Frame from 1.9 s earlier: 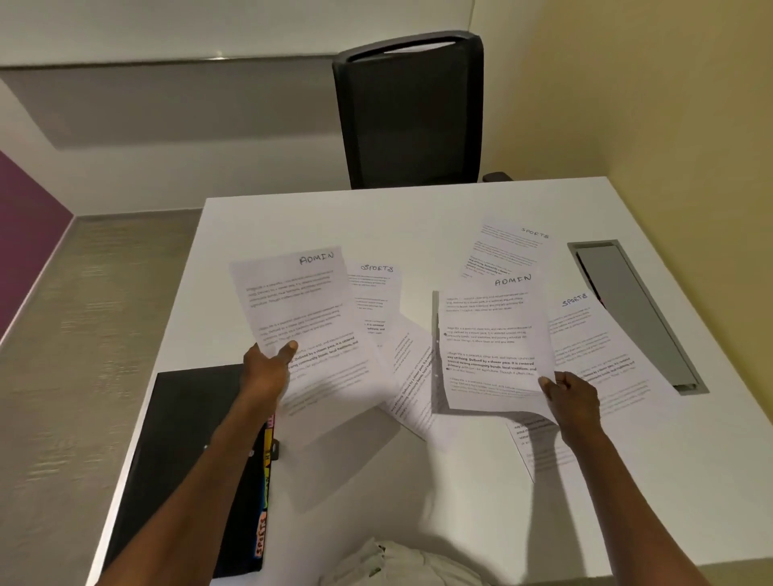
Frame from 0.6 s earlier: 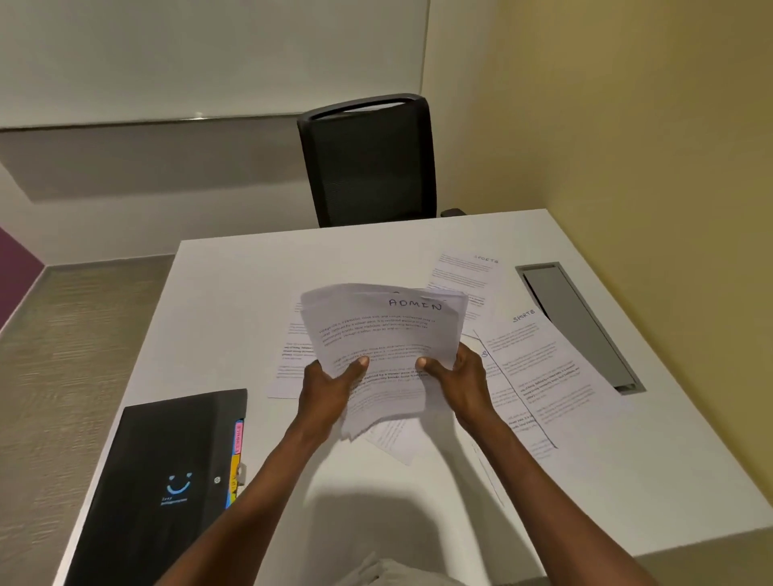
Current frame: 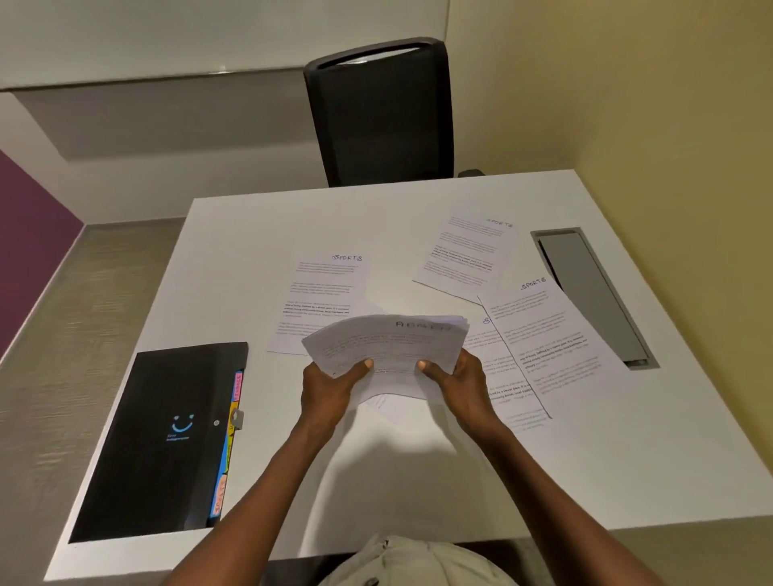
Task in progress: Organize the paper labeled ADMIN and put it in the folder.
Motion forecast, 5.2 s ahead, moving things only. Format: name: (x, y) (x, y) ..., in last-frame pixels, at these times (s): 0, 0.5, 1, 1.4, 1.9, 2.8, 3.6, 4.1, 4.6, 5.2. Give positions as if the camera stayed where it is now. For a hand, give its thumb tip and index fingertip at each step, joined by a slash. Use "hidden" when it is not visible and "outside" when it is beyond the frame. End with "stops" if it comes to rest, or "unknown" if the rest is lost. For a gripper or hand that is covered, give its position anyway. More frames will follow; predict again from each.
ADMIN paper stack: (385, 356) (395, 333) (396, 315) (403, 351) (388, 329) (338, 364) (336, 360) (281, 335) (181, 375) (171, 393)
black expanding folder with smiley: (167, 437) (167, 437) (167, 437) (167, 437) (167, 437) (167, 437) (162, 440) (163, 429) (175, 418) (197, 410)
left hand: (369, 364)/(356, 350) (375, 334)/(368, 323) (375, 334)/(367, 321) (386, 370)/(372, 357) (370, 353)/(360, 336) (245, 417)/(193, 393) (226, 419)/(202, 391) (173, 387)/(171, 381) (159, 373)/(155, 371) (151, 374)/(144, 372)
right hand: (422, 365)/(425, 346) (429, 337)/(432, 320) (431, 329)/(436, 313) (438, 369)/(443, 348) (418, 347)/(425, 326) (359, 371)/(373, 355) (359, 366)/(370, 348) (308, 342)/(317, 330) (201, 366)/(208, 357) (162, 406)/(178, 388)

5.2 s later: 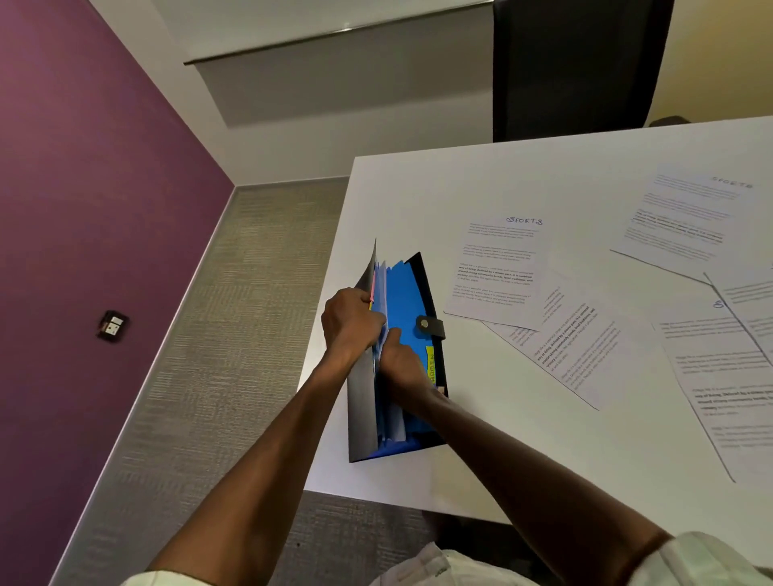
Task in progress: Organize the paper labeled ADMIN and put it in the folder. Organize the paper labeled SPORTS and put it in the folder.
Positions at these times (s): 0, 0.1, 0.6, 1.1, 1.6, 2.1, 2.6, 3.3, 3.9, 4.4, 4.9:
ADMIN paper stack: (385, 344) (384, 346) (413, 372) hidden hidden hidden hidden hidden hidden hidden hidden
black expanding folder with smiley: (393, 362) (390, 364) (388, 371) (373, 377) stops
SPORTS paper sheet: (499, 271) (499, 271) (499, 271) (499, 271) (499, 271) (507, 269) (501, 276) (465, 244) (521, 259) hidden hidden
SPORTS paper sheet: (568, 336) (568, 336) (568, 336) (568, 336) (568, 336) (562, 337) (555, 349) (572, 309) (618, 268) (597, 266) (579, 283)
left hand: (377, 324)/(372, 321) (378, 326)/(373, 324) (408, 330)/(395, 320) (470, 335)/(444, 313) (503, 334)/(476, 311) (490, 302)/(472, 290) (501, 272)/(453, 258) (450, 266)/(445, 262) (542, 283)/(541, 270) (583, 254)/(576, 253) (548, 278)/(526, 265)
right hand: (380, 355)/(388, 340) (382, 357)/(391, 340) (427, 365)/(434, 363) (543, 356)/(550, 359) (620, 342)/(620, 350) (598, 317)/(603, 316) (559, 317)/(586, 291) (619, 288)/(625, 289) (676, 255)/(689, 265) (671, 259)/(672, 255) (635, 275)/(634, 259)

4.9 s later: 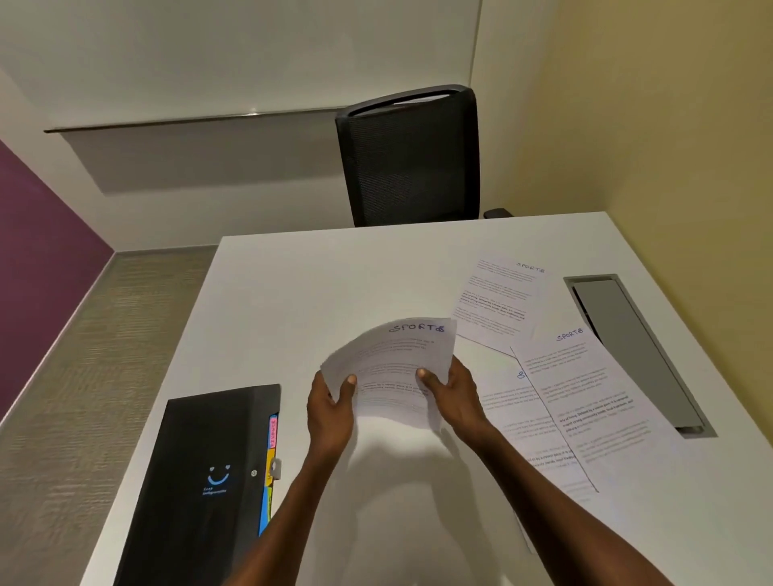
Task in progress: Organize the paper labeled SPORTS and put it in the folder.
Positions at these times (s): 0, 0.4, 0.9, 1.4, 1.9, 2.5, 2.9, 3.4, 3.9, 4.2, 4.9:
SPORTS paper sheet: (390, 372) (386, 371) (403, 382) (422, 404) (386, 435) (337, 416) (332, 394) hidden hidden hidden hidden
SPORTS paper sheet: (531, 435) (531, 435) (531, 435) (523, 444) (479, 450) (467, 451) (476, 395) (445, 390) (458, 349) (460, 397) (455, 394)
left hand: (350, 375)/(335, 361) (355, 381)/(342, 366) (365, 377)/(369, 375) (402, 401)/(401, 395) (369, 446)/(360, 434) (320, 431)/(311, 418) (313, 397)/(312, 389) (404, 406)/(404, 399) (450, 370)/(437, 356) (452, 408)/(433, 391) (446, 408)/(436, 396)
right hand: (421, 368)/(424, 351) (415, 383)/(415, 366) (440, 389)/(446, 387) (514, 433)/(527, 445) (497, 482)/(496, 454) (508, 457)/(520, 445) (511, 405)/(521, 407) (487, 392)/(496, 380) (505, 373)/(512, 350) (501, 405)/(507, 381) (502, 409)/(503, 385)

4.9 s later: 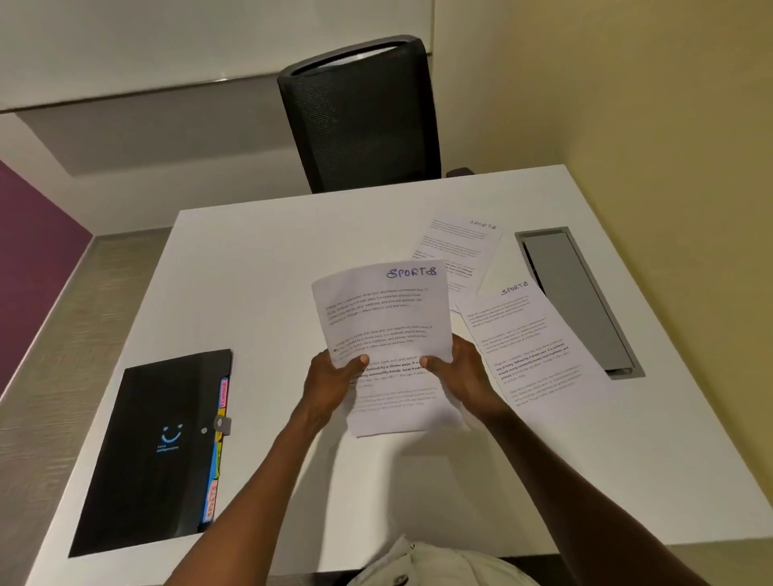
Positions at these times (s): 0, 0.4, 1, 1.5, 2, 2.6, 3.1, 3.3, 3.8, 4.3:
SPORTS paper sheet: (390, 348) (420, 355) (400, 360) (378, 367) (351, 347) hidden hidden hidden hidden hidden
SPORTS paper sheet: (531, 344) (531, 344) (497, 401) (496, 407) (494, 383) (441, 353) (433, 321) (435, 324) (445, 361) (435, 344)
left hand: (368, 358)/(362, 348) (389, 345)/(395, 339) (361, 356)/(361, 351) (340, 366)/(341, 361) (323, 353)/(321, 347) (398, 364)/(403, 362) (408, 338)/(401, 325) (411, 342)/(404, 329) (426, 373)/(410, 359) (423, 350)/(418, 341)
right hand: (422, 357)/(426, 335) (446, 355)/(445, 346) (497, 400)/(513, 389) (504, 411)/(549, 385) (532, 371)/(536, 369) (472, 338)/(477, 326) (478, 334)/(483, 314) (484, 336)/(488, 314) (479, 373)/(484, 354) (473, 348)/(479, 330)

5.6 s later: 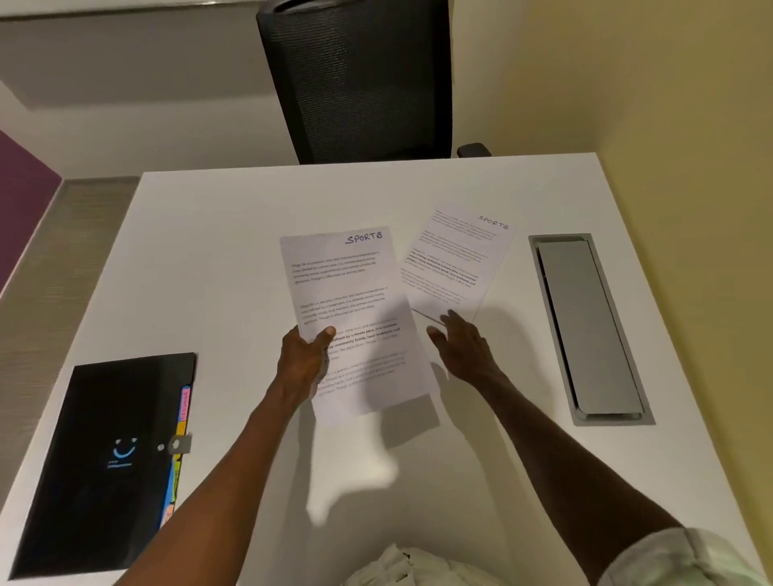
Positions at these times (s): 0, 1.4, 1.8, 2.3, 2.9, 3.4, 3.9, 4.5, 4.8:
SPORTS paper sheet: (354, 324) (319, 345) (322, 361) (325, 367) hidden hidden hidden hidden hidden
SPORTS paper sheet: (455, 266) (512, 366) (577, 467) hidden hidden hidden hidden hidden hidden
left hand: (332, 329)/(330, 320) (289, 349)/(285, 340) (298, 366)/(293, 358) (353, 381)/(353, 362) (410, 371)/(406, 355) (441, 400)/(419, 370) (439, 395)/(422, 375) (431, 380)/(430, 362) (423, 382)/(424, 363)
right hand: (432, 328)/(442, 319) (512, 372)/(521, 377) (509, 368)/(511, 357) (475, 388)/(478, 372) (480, 363)/(492, 337) (498, 383)/(508, 358) (496, 385)/(501, 360) (497, 366)/(501, 342) (494, 369)/(497, 343)

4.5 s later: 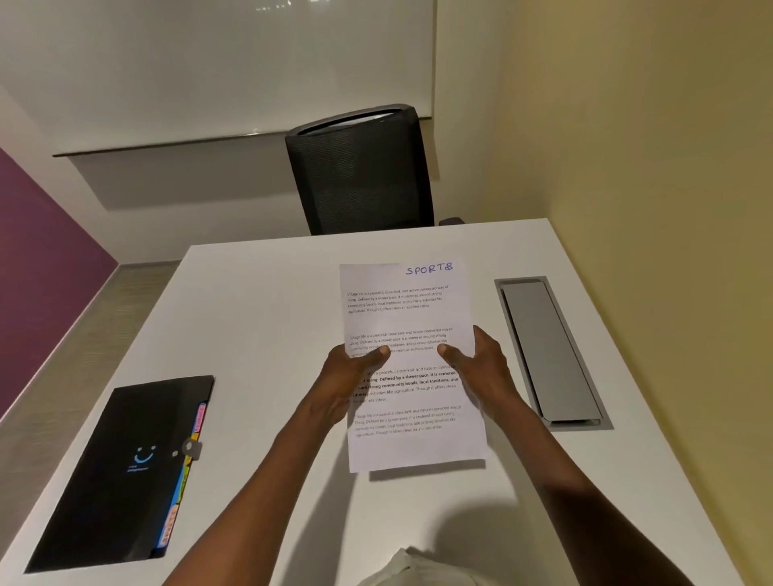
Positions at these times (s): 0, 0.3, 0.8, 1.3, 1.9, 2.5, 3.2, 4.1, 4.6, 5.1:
black expanding folder with smiley: (127, 468) (127, 468) (127, 468) (127, 468) (127, 468) (127, 468) (131, 448) (198, 420) (232, 411) (244, 411)
SPORTS paper sheet: (411, 365) (408, 363) (410, 363) (412, 395) (391, 377) (302, 400) (286, 408) (244, 384) (244, 354) (263, 357)
left hand: (389, 352)/(391, 343) (382, 352)/(385, 342) (394, 372)/(382, 357) (402, 407)/(387, 395) (375, 400)/(359, 386) (269, 411)/(273, 416) (156, 403)/(151, 420) (197, 355)/(188, 377) (190, 351)/(172, 350) (192, 390)/(176, 389)
right hand: (441, 345)/(445, 330) (437, 345)/(440, 327) (443, 371)/(447, 355) (439, 411)/(444, 398) (420, 395)/(422, 378) (321, 413)/(330, 397) (297, 412)/(337, 371) (226, 377)/(257, 377) (239, 357)/(245, 371) (257, 358)/(262, 363)

